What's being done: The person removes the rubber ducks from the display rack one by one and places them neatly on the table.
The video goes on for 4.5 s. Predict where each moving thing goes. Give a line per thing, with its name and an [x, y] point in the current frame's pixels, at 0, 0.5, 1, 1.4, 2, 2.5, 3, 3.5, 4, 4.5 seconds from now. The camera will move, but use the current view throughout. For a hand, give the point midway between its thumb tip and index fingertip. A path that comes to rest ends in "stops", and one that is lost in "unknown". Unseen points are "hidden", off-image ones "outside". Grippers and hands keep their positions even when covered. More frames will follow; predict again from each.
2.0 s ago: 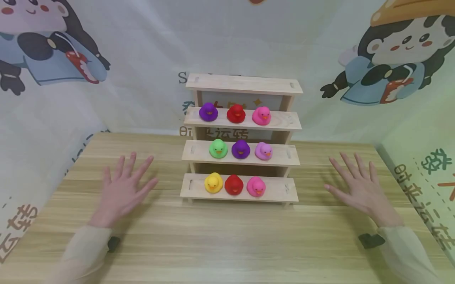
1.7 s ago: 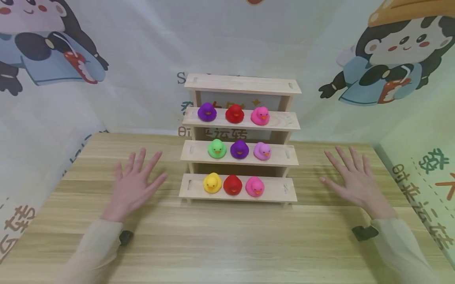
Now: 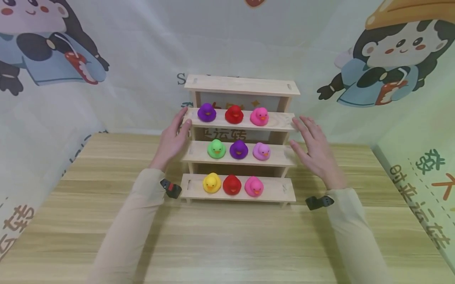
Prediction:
hot pink rubber duck: [259, 117] [259, 117] [259, 117] [259, 117] [259, 118] [265, 120] [276, 122] [289, 121] [303, 128] [314, 132]
right hand: [282, 130] [276, 125] [263, 122] [252, 117] [253, 118] [259, 120] [269, 121] [282, 121] [295, 127] [305, 132]

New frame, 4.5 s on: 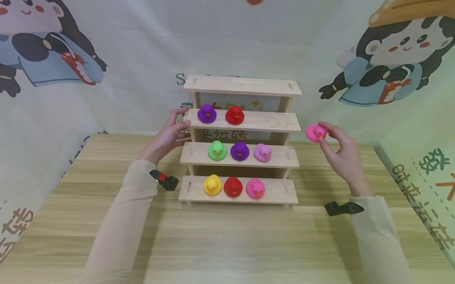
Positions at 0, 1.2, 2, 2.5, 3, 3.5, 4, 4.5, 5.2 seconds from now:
hot pink rubber duck: [316, 133] [316, 150] [311, 161] [307, 164] stops
right hand: [307, 132] [308, 149] [303, 159] [299, 161] [299, 162] [302, 156] [302, 144] [294, 131] [275, 118]

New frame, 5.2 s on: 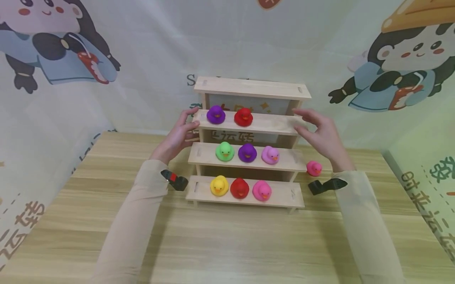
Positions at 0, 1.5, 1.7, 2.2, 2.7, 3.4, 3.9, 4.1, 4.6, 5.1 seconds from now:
red rubber duck: [243, 117] [243, 117] [243, 118] [244, 119] [250, 120] [262, 123] [274, 127] [279, 131] [295, 135] [317, 138]
right hand: [283, 120] [241, 117] [238, 117] [237, 118] [243, 119] [255, 121] [267, 125] [272, 128] [287, 132] [308, 135]

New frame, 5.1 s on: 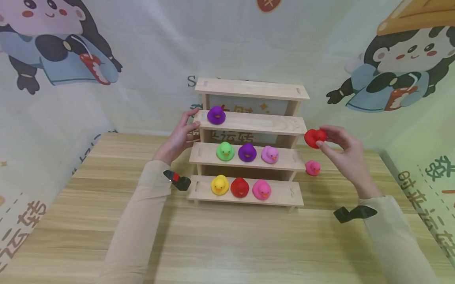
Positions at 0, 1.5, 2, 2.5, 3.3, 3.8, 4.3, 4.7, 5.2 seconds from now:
red rubber duck: [315, 138] [326, 157] [328, 160] [329, 163] [327, 167] stops
right hand: [307, 135] [317, 155] [318, 157] [319, 160] [318, 163] [320, 153] [317, 142] [308, 133] [288, 122]

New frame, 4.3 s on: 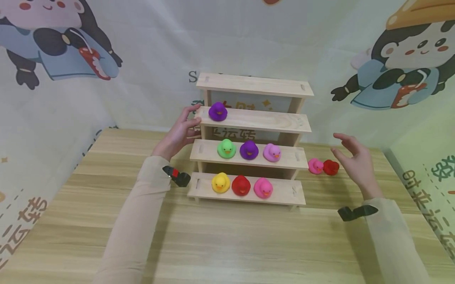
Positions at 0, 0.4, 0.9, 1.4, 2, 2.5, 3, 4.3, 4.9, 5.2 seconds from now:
purple rubber duck: [218, 112] [218, 112] [218, 112] [218, 112] [218, 112] [218, 112] [218, 112] [226, 113] [241, 115] [247, 117]
right hand: [320, 140] [311, 131] [291, 119] [265, 115] [250, 108] [239, 104] [223, 109] [221, 111] [234, 114] [241, 116]

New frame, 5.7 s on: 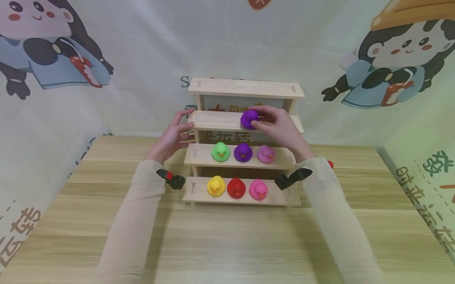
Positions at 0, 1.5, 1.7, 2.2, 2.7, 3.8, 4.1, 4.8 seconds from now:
purple rubber duck: [250, 120] [301, 124] [307, 126] [322, 131] [329, 142] [344, 160] [343, 163] [341, 167]
right hand: [243, 118] [292, 122] [298, 123] [313, 128] [319, 140] [333, 156] [332, 160] [329, 164]

